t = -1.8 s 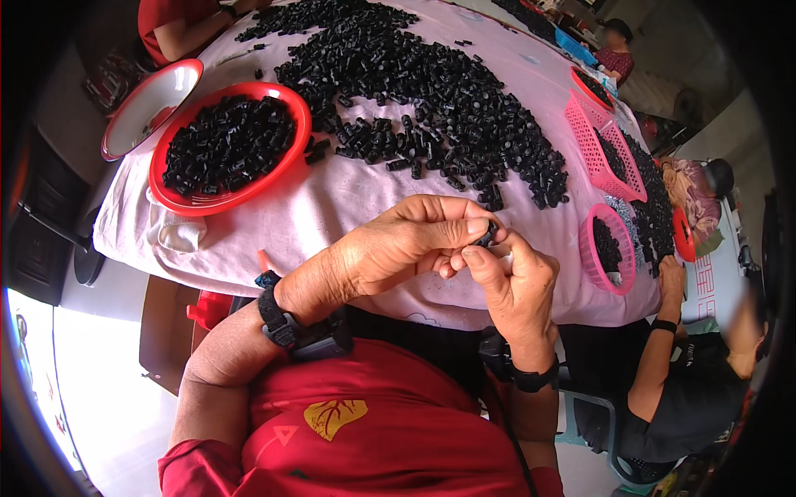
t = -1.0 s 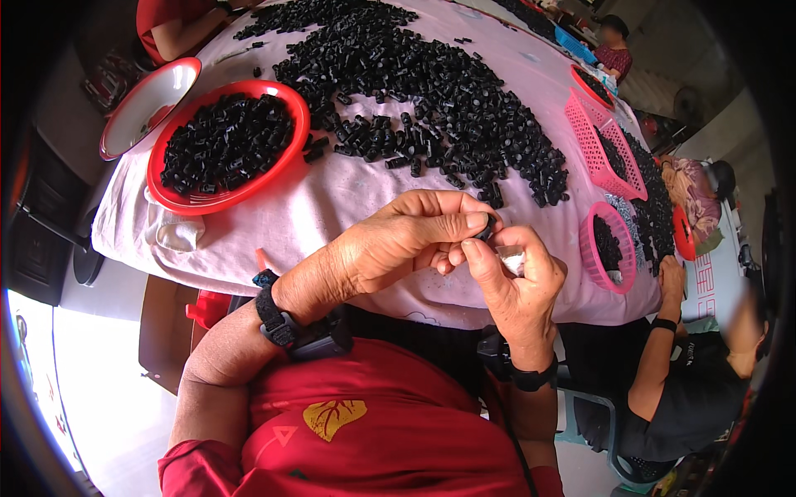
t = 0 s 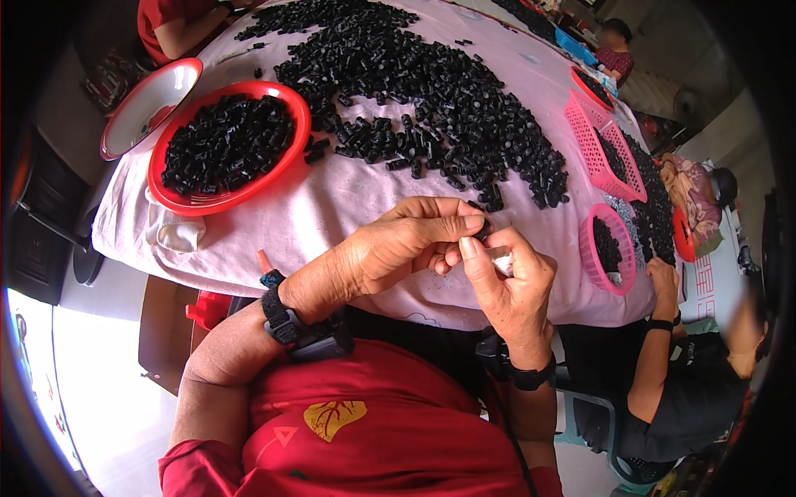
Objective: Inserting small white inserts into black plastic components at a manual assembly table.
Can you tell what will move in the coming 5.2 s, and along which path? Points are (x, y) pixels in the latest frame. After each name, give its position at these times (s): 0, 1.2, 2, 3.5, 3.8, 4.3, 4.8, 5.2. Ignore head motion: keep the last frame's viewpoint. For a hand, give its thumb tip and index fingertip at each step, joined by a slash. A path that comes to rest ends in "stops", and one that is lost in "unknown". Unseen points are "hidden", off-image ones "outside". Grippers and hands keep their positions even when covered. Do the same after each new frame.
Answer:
small blade tool with white wrapped handle: (500, 260) (495, 258) (509, 272) (505, 256) (500, 258) (525, 269) (528, 272) (512, 257)
left hand: (473, 219)/(485, 229) (472, 219)/(480, 234) (472, 211)/(489, 225) (478, 228)/(495, 243) (478, 224)/(495, 243) (477, 218)/(494, 223) (474, 207)/(494, 216) (476, 221)/(493, 229)
right hand: (466, 248)/(482, 253) (462, 248)/(474, 248) (473, 254)/(494, 266) (457, 258)/(493, 254) (457, 256)/(486, 256) (488, 251)/(500, 223) (492, 245)/(508, 236) (465, 258)/(495, 247)

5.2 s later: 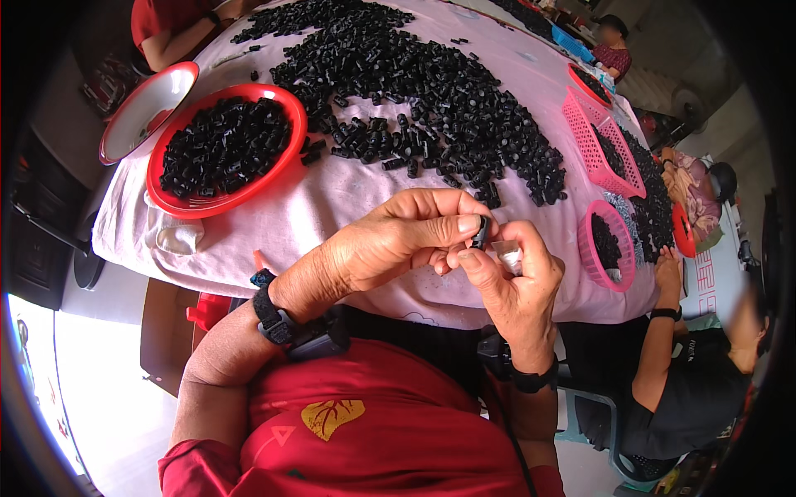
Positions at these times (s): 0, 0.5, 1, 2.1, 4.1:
right hand: (461, 256)/(492, 245) (452, 261)/(492, 250) (452, 260)/(488, 256) (454, 252)/(483, 255) (453, 247)/(479, 256)

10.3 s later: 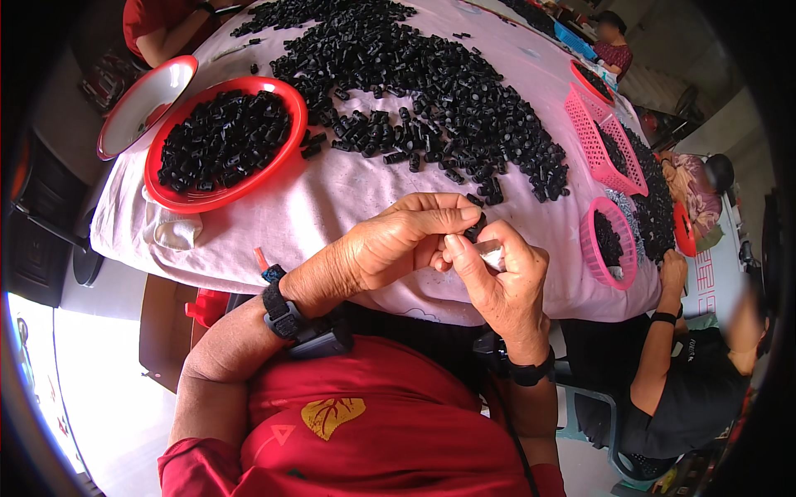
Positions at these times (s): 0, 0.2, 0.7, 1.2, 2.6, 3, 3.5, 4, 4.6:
small black plastic component: (475, 226) (475, 226) (474, 225) (475, 225) (489, 238) (489, 235) (490, 227) stops
small blade tool with white wrapped handle: (491, 255) (491, 255) (488, 252) hidden (530, 287) (527, 302) (530, 279) (525, 276) (541, 265)
left hand: (470, 212)/(478, 224) (469, 212)/(476, 223) (469, 210)/(477, 222) (468, 210)/(476, 221) (480, 221)/(495, 233) (482, 218)/(498, 230) (478, 205)/(493, 221) (485, 216)/(491, 223) (482, 205)/(482, 235)

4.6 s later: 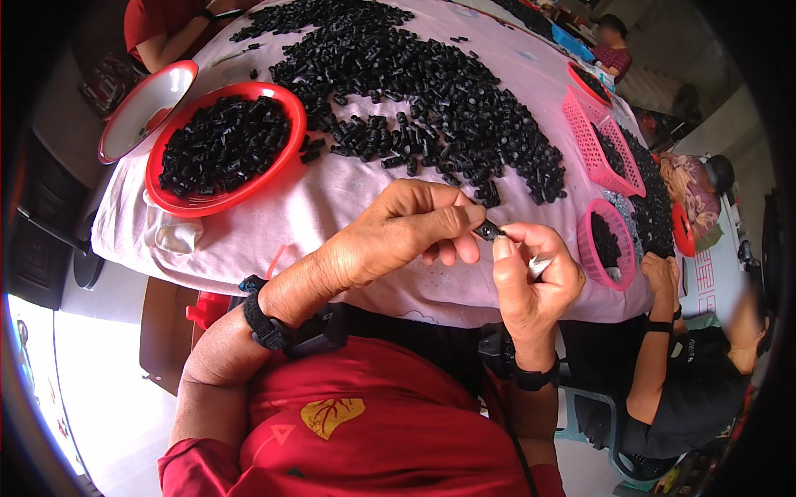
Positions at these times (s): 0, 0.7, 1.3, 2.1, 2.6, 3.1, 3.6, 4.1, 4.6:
small blade tool with white wrapped handle: (536, 267) (530, 268) (532, 264) (493, 245) (481, 248) (463, 209) (483, 224) (477, 219) (466, 219)
left hand: (477, 208)/(478, 238) (481, 223)/(483, 239) (198, 107)/(216, 94) (319, 153)/(337, 163) (271, 181)/(289, 191) (285, 228)/(276, 240) (387, 164)/(388, 137) (374, 173)/(379, 158) (374, 160)/(383, 144)
right hand: (499, 242)/(509, 233) (497, 242)/(502, 227) (499, 237)/(504, 226) (467, 241)/(477, 231) (455, 245)/(467, 236) (434, 209)/(449, 203) (456, 222)/(467, 217) (452, 217)/(464, 206) (440, 222)/(454, 214)

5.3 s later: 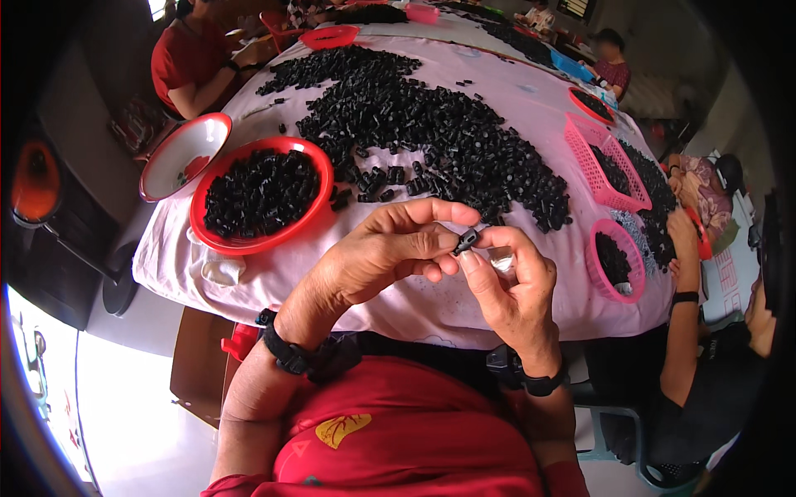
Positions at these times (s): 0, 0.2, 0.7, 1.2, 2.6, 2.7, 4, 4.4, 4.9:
small blade tool with white wrapped handle: (501, 261) (507, 265) (523, 267) (514, 271) (496, 265) (496, 265) (497, 265) (490, 263) (497, 270)
small black plastic component: (466, 241) (474, 242) (482, 244) (474, 246) (470, 251) (469, 251) (471, 250) (465, 250) (458, 255)
left hand: (448, 237)/(468, 221) (454, 245)/(471, 222) (457, 240)/(471, 231) (452, 245)/(475, 229) (456, 245)/(473, 245) (456, 245)/(473, 245) (456, 246)/(471, 247) (452, 245)/(466, 244) (449, 247)/(461, 249)
right hand: (468, 257)/(478, 243) (475, 252)/(481, 237) (485, 251)/(491, 233) (479, 257)/(484, 225) (444, 277)/(483, 262) (444, 277)/(483, 262) (443, 277)/(487, 262) (442, 274)/(482, 264) (466, 265)/(472, 232)

